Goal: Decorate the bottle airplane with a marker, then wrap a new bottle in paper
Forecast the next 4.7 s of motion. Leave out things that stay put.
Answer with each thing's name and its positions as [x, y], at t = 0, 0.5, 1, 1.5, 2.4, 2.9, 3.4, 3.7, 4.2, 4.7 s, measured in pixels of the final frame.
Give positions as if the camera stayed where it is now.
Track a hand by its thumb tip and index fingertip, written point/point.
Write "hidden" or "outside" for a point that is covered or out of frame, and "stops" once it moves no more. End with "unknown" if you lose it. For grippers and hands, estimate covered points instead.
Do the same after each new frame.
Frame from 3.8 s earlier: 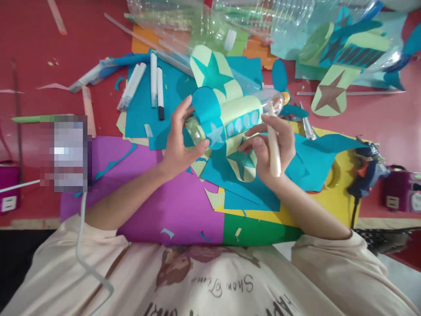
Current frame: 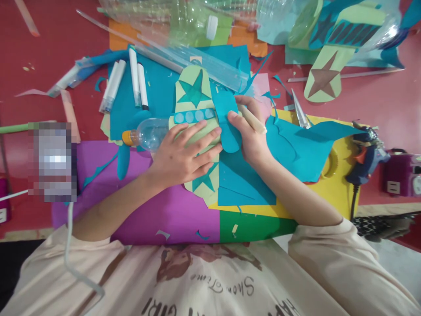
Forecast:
bottle airplane with green and blue paper wings: [187, 133] [187, 132] [185, 131] [184, 132] [184, 132] [185, 131] [185, 130] [185, 130] [181, 127] [181, 127]
white marker: [251, 118] [303, 112] [266, 153] [257, 154] [260, 152] [267, 151] [275, 150] [278, 149] [273, 146] [269, 147]
left hand: [212, 164]/[224, 150] [210, 160]/[221, 145] [211, 159]/[221, 139] [211, 159]/[223, 138] [211, 159]/[222, 139] [210, 159]/[224, 140] [211, 156]/[221, 139] [209, 157]/[221, 140] [206, 154]/[219, 133] [207, 155]/[218, 134]
right hand: [229, 115]/[229, 104] [277, 108]/[273, 93] [236, 149]/[237, 143] [232, 148]/[231, 143] [235, 145]/[234, 141] [239, 143]/[238, 142] [245, 139]/[246, 142] [246, 139]/[249, 140] [247, 137]/[247, 131] [245, 137]/[243, 135]

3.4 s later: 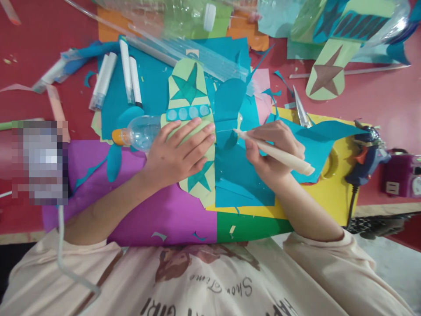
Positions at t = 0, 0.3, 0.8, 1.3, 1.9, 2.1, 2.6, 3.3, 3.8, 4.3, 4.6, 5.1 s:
white marker: [275, 153] [278, 151] [273, 148] [268, 149] [269, 149] [268, 149] [265, 151] [251, 161] [250, 162] [263, 152] [254, 146] [253, 144]
right hand: [243, 140]/[245, 143] [245, 140]/[248, 141] [246, 138]/[246, 132] [243, 138]/[241, 135] [242, 139]/[240, 138] [243, 139]/[241, 137] [241, 140]/[239, 139] [226, 151]/[226, 151] [225, 153]/[224, 154] [239, 146]/[239, 139] [237, 142]/[234, 130] [234, 139]/[228, 131]

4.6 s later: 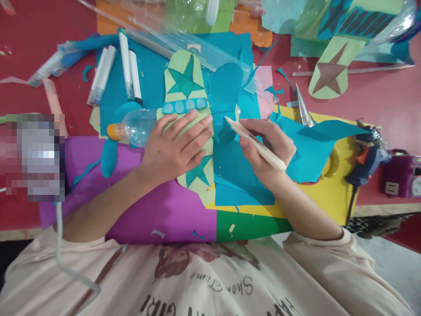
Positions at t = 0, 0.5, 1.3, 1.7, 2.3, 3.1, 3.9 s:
white marker: [256, 144] [254, 142] [252, 157] [253, 159] [259, 145] [258, 147] [265, 157]
right hand: [239, 140]/[235, 127] [236, 137]/[230, 129] [230, 148]/[224, 149] [231, 149]/[225, 152] [241, 137]/[235, 130] [241, 140]/[233, 136] [244, 143]/[241, 149]

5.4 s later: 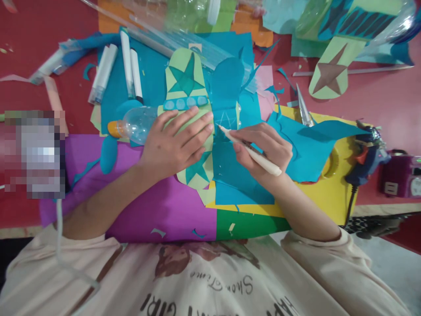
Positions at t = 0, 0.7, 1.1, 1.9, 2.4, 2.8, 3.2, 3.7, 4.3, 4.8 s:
white marker: [251, 152] [263, 156] [268, 156] [265, 148] stops
left hand: [203, 149]/[216, 128] [203, 148]/[214, 127] [203, 148]/[214, 128] [205, 153]/[216, 139] stops
right hand: [232, 144]/[226, 142] [241, 143]/[239, 151] [245, 142]/[246, 154] [243, 137]/[235, 136] [240, 137]/[234, 133] [238, 138]/[230, 138] [236, 141]/[229, 141] [238, 140]/[230, 141] stops

